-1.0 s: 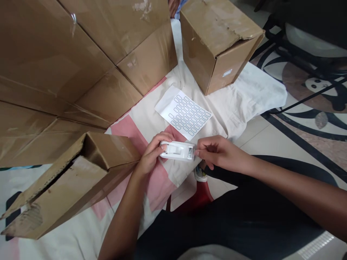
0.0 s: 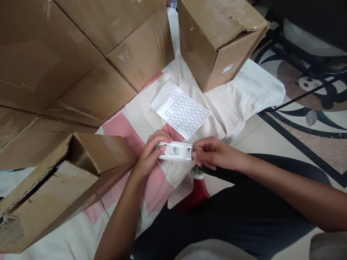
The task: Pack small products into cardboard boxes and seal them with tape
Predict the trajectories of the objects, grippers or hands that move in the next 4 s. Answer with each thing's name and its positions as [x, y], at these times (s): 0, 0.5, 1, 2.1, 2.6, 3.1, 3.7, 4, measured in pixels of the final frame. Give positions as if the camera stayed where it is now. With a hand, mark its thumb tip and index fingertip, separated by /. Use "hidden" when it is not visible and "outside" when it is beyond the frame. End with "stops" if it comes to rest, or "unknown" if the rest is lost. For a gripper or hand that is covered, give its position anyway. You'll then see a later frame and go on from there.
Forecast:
long cardboard box with torn seam: [68, 188] [68, 188] [68, 188] [68, 188] [68, 188] [68, 188] [78, 186] [81, 182]
strip of clear tape: [192, 153] [198, 154] [201, 154] [173, 175] [50, 205] [63, 167] [107, 147] [98, 146]
left hand: [165, 146]/[170, 144] [178, 158]/[174, 146] [178, 157]/[174, 146] [173, 194]/[164, 165] outside [21, 244]/outside [60, 211]/[34, 191] [67, 206]/[39, 185]
right hand: [192, 156]/[207, 159] [200, 157]/[213, 159] [207, 158]/[218, 158] [184, 196]/[212, 190] [146, 122]/[156, 121] [136, 126]/[143, 125] [164, 126]/[171, 125] [147, 131]/[153, 129]

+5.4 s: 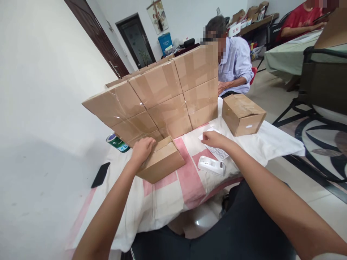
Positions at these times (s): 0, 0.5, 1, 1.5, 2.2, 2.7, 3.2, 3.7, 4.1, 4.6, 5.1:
sheet of label stickers: [217, 150] [212, 142] [205, 138] [205, 129] [202, 132] [206, 131] [205, 128] [210, 134] stops
left hand: [154, 140]/[155, 144] [215, 142]/[216, 142] [207, 136]/[205, 131] [216, 143]/[205, 128] [210, 138]/[206, 131] [209, 139]/[210, 134] [208, 137]/[207, 132] [209, 138]/[210, 137] [209, 138]/[210, 140] [209, 140]/[209, 144] [206, 139]/[207, 141]
right hand: [204, 142]/[205, 141] [216, 141]/[219, 137] [205, 132]/[207, 136] [212, 124]/[213, 127] [206, 136]/[208, 131] [206, 135]/[214, 128] [208, 133]/[217, 119] [208, 136]/[214, 121] [209, 136]/[214, 123] [209, 138]/[210, 125] [208, 137]/[209, 125]

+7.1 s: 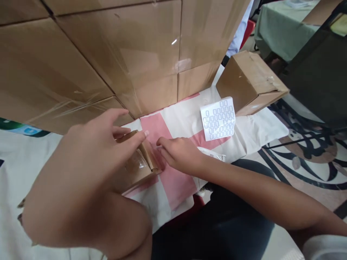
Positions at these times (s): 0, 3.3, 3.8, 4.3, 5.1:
long cardboard box with torn seam: [133, 162] [247, 76] [246, 79] stops
cardboard box with notched flaps: hidden outside outside outside [74, 255]
green tin can: [19, 129] [19, 129] [5, 117] outside hidden
right hand: [161, 149]/[160, 148] [243, 96]/[282, 83] outside outside [158, 216]/[143, 220]

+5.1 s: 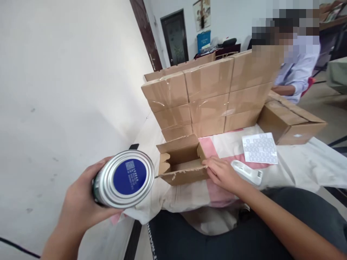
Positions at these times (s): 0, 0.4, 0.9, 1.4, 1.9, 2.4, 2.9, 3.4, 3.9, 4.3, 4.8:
cardboard box with notched flaps: [183, 160] [194, 172] [195, 170] [196, 172] [200, 173] [195, 174] [196, 184] [195, 194] [197, 193] [196, 190] [198, 187]
green tin can: [124, 181] [190, 156] [197, 157] [198, 164] [195, 179] stops
left hand: [124, 196]/[109, 166] [189, 170]/[191, 148] [191, 161]/[191, 154] [191, 168]/[188, 167] [188, 183]/[178, 186] [186, 179]/[177, 178] [178, 184]/[174, 183] [175, 194]/[172, 194] [179, 193]/[175, 193] [179, 190]/[174, 191] [181, 184]/[176, 188]
right hand: [209, 165]/[202, 165] [221, 170]/[212, 167] [223, 169]/[215, 164] [226, 166]/[220, 165] [222, 167]/[221, 171] [211, 170]/[218, 166] [217, 191]/[220, 183] [221, 197]/[225, 191] [217, 193]/[219, 188] [213, 188]/[216, 183] [215, 185]/[216, 180]

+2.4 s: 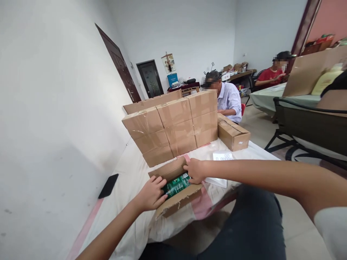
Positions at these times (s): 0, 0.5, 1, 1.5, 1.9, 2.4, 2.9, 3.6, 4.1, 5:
cardboard box with notched flaps: [175, 189] [175, 198] [176, 208] [177, 207] [176, 204] [178, 201] [177, 197] [176, 192] [177, 197] [173, 190]
left hand: [167, 197]/[160, 198] [159, 203]/[157, 204] [158, 214]/[156, 217] [161, 211]/[158, 215] [161, 209]/[158, 214] [163, 203]/[159, 210] [162, 197]/[162, 202] [152, 188]/[142, 181] [142, 201]/[154, 197] [172, 197]/[169, 182]
right hand: [187, 183]/[194, 178] [193, 200]/[195, 192] [197, 205]/[200, 198] [195, 203]/[196, 198] [190, 198]/[192, 194] [191, 195]/[192, 190] [189, 188]/[191, 185] [193, 174]/[187, 174] [197, 190]/[188, 167] [219, 171]/[222, 177]

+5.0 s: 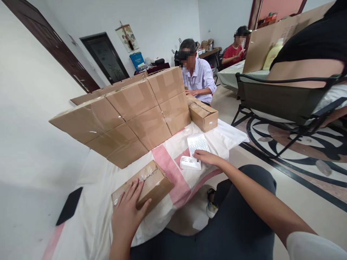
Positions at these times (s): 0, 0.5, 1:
right hand: [193, 155]/[196, 159] [188, 155]/[193, 161] [181, 154]/[190, 160]

